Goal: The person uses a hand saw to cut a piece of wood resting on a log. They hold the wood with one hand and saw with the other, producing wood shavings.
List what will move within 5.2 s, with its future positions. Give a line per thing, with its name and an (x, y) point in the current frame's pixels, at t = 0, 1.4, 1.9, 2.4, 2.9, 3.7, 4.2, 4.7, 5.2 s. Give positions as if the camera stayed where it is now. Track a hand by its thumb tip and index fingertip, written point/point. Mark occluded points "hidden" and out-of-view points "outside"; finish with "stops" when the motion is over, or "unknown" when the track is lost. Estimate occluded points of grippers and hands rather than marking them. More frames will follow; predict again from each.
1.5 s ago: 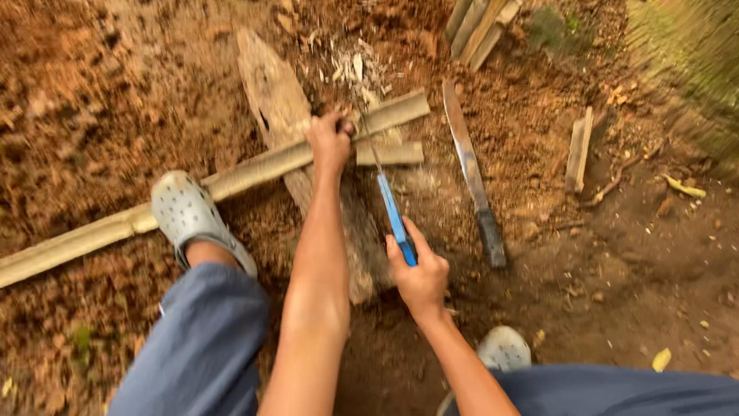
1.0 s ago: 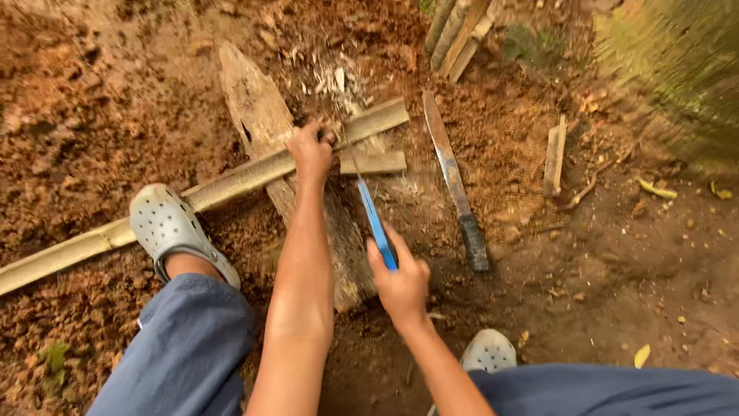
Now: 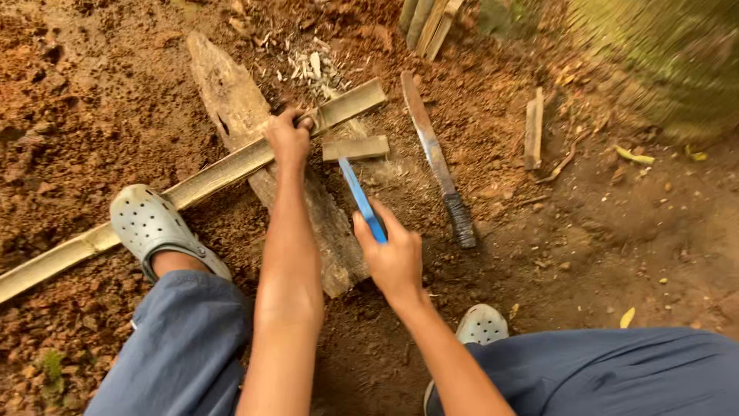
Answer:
hand saw with blue and black handle: (341, 157) (327, 115) (358, 170) (373, 137) (391, 128) (385, 123) (387, 122) (376, 128) (375, 144)
long split bamboo strip: (202, 185) (193, 200) (197, 195) (199, 195) (223, 195) (220, 189) stops
left hand: (307, 130)/(302, 122) (316, 134)/(312, 126) (313, 129)/(313, 122) (327, 148)/(305, 120) (347, 138)/(327, 107) (347, 139)/(328, 103) (347, 138)/(329, 103) (340, 128)/(330, 110) (340, 127)/(333, 118)
right hand: (355, 215)/(369, 202) (341, 190)/(354, 175) (391, 234)/(400, 214) (424, 206)/(417, 200) (463, 190)/(442, 200) (466, 185)/(441, 200) (467, 183)/(437, 191) (404, 198)/(409, 185) (399, 208)/(412, 194)

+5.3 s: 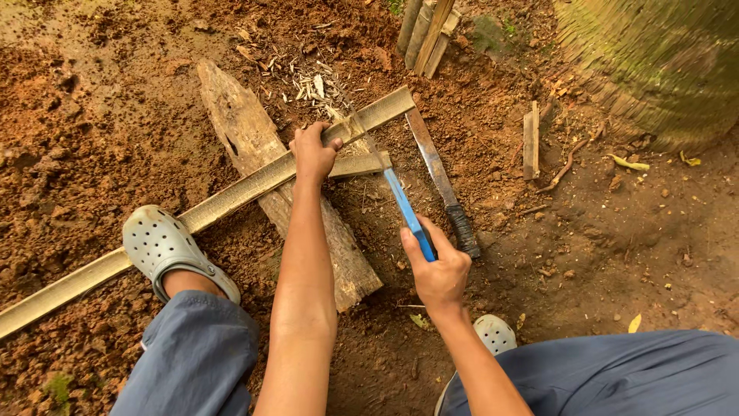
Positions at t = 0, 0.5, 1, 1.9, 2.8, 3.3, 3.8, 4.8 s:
hand saw with blue and black handle: (383, 165) (391, 154) (375, 141) (357, 115) (337, 104) (369, 160) (362, 139) (384, 177)
long split bamboo strip: (219, 205) (224, 204) (229, 206) (216, 195) (202, 218) (217, 207) (216, 204) (222, 198)
left hand: (342, 142)/(334, 133) (339, 142)/(330, 133) (338, 142)/(329, 134) (328, 117)/(326, 121) (328, 124)/(324, 123) (331, 128)/(323, 130) (326, 131)/(323, 130) (321, 131)/(321, 134)
right hand: (405, 228)/(418, 212) (429, 212)/(429, 205) (405, 187)/(409, 181) (382, 170)/(406, 179) (353, 126)/(369, 146) (389, 209)/(405, 232) (382, 191)/(389, 200) (409, 242)/(426, 263)

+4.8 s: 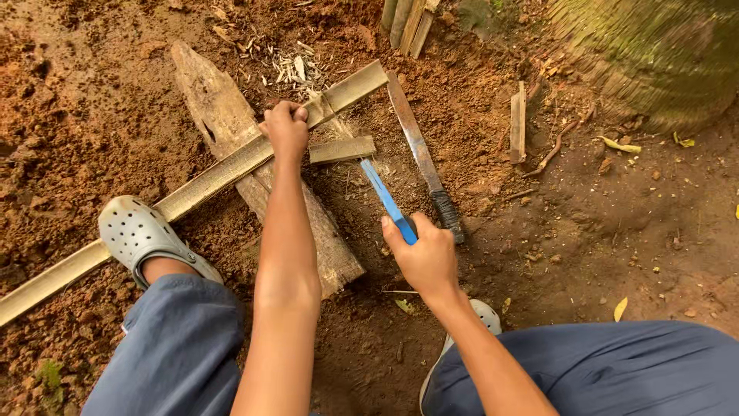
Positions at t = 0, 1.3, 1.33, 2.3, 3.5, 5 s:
hand saw with blue and black handle: (360, 158) (310, 77) (309, 77) (320, 89) (420, 117) (364, 129)
long split bamboo strip: (202, 187) (183, 199) (181, 199) (189, 209) (196, 194) (201, 199)
left hand: (301, 115)/(301, 119) (300, 117)/(301, 119) (300, 117)/(302, 119) (311, 128)/(313, 134) (321, 128)/(316, 112) (340, 136)/(325, 134)
right hand: (386, 224)/(405, 245) (327, 136)/(344, 154) (327, 137)/(343, 155) (336, 136)/(346, 157) (441, 180)/(436, 191) (389, 193)/(402, 209)

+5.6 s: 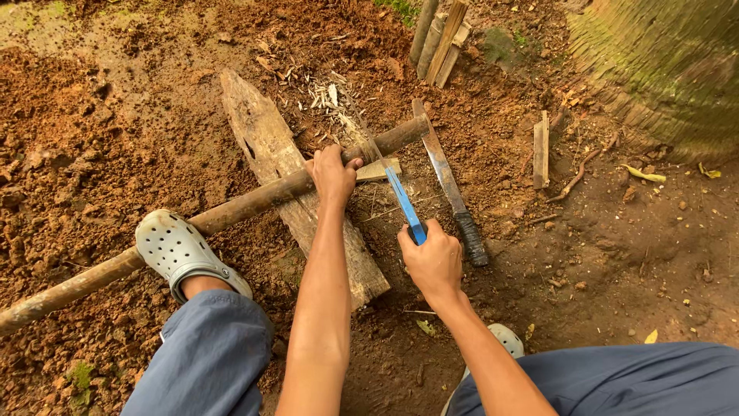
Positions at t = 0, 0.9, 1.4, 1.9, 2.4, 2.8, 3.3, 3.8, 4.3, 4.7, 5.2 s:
hand saw with blue and black handle: (385, 164) (413, 163) (448, 168) (478, 172) stops
long split bamboo strip: (225, 215) (230, 210) (215, 215) (219, 225) (219, 227) (209, 233) (209, 233) (215, 225) stops
machete with black handle: (447, 183) (447, 183) (447, 183) (449, 183) (447, 171) (502, 67) (525, 44) (395, 174) (373, 178) stops
left hand: (360, 162)/(347, 164) (359, 161)/(345, 166) (347, 170)/(343, 153) (342, 171)/(342, 158) (318, 165)/(296, 146) (319, 170)/(296, 150) (316, 171)/(293, 151) (320, 169)/(302, 150) (345, 165)/(329, 142) stops
right hand: (405, 226)/(415, 243) (425, 232)/(435, 248) (465, 227)/(487, 227) (457, 241)/(478, 224) (411, 246)/(414, 253) (424, 160)/(429, 162) (446, 129)/(454, 127) (410, 243)/(419, 229) (399, 243)/(407, 223) (395, 238)/(403, 227) (395, 259)/(403, 249)

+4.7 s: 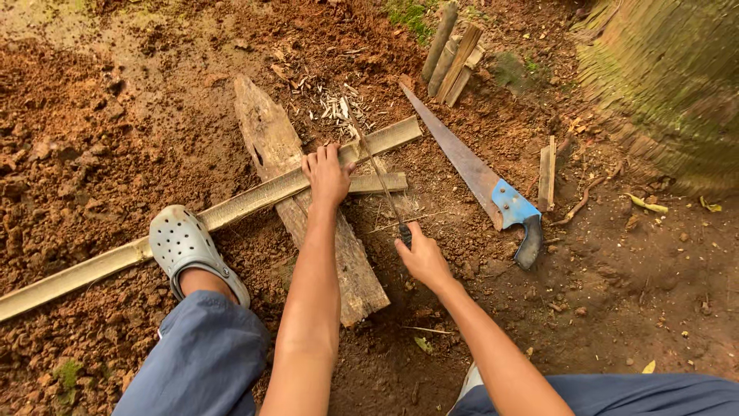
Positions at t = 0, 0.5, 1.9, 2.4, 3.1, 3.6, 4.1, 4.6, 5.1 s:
hand saw with blue and black handle: (479, 178) (479, 178) (475, 185) (439, 225) (428, 245) (404, 204) (376, 145) (379, 126) (382, 134)
long split bamboo strip: (222, 214) (223, 210) (234, 235) (231, 249) (232, 236) (235, 215) (225, 215) (233, 199) (240, 195)
machete with black handle: (381, 183) (383, 182) (438, 204) stops
left hand: (354, 165)/(337, 145) (353, 168)/(338, 147) (364, 204)/(338, 181) (359, 228)/(340, 206) (371, 186)/(351, 166) (354, 158)/(357, 159) (346, 156)/(345, 160) (348, 144)/(346, 146) (348, 145)/(350, 145)
right hand: (398, 240)/(406, 230) (399, 259)/(406, 250) (483, 245)/(493, 246) (457, 289)/(464, 285) (447, 313)/(459, 314) (426, 269)/(438, 267) (393, 212)/(405, 207) (400, 202)/(409, 200) (400, 207)/(408, 197)

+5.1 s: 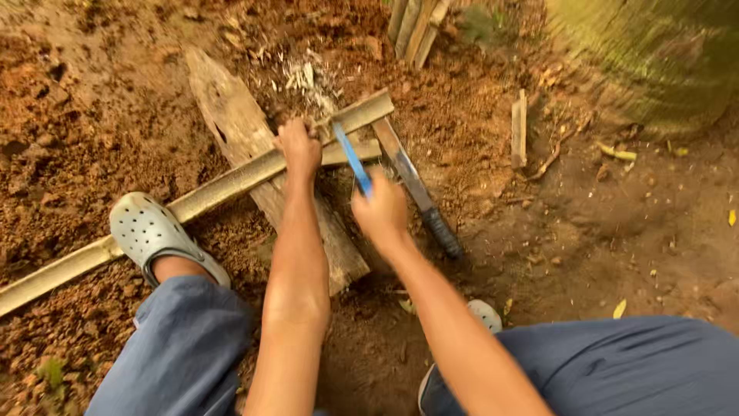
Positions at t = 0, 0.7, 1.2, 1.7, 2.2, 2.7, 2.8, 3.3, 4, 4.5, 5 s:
hand saw with blue and black handle: (334, 121) (321, 116) (349, 191) (359, 181) (352, 180) (296, 105) (299, 108) (324, 140) (291, 92) (296, 99) (311, 115)
long split bamboo strip: (206, 198) (192, 213) (193, 209) (191, 210) (185, 215) (177, 217) (180, 226) (176, 197) (174, 203) (181, 205) (173, 211)
left hand: (310, 137)/(313, 137) (311, 146)/(313, 145) (305, 134)/(303, 140) (300, 131)/(300, 138) (295, 129)/(296, 134) (296, 132)/(292, 139) (296, 134)/(290, 133) (282, 122)/(285, 123) (286, 126)/(288, 128) (292, 127)/(287, 125) (295, 136)/(296, 141)
right hand: (361, 192)/(369, 182) (346, 196)/(356, 195) (379, 256)/(389, 258) (388, 246)/(397, 252) (386, 246)/(396, 249) (332, 166)/(337, 167) (324, 153)/(330, 157) (353, 203)/(361, 193) (330, 158)/(325, 142) (315, 161)/(323, 153) (336, 182)/(347, 176)

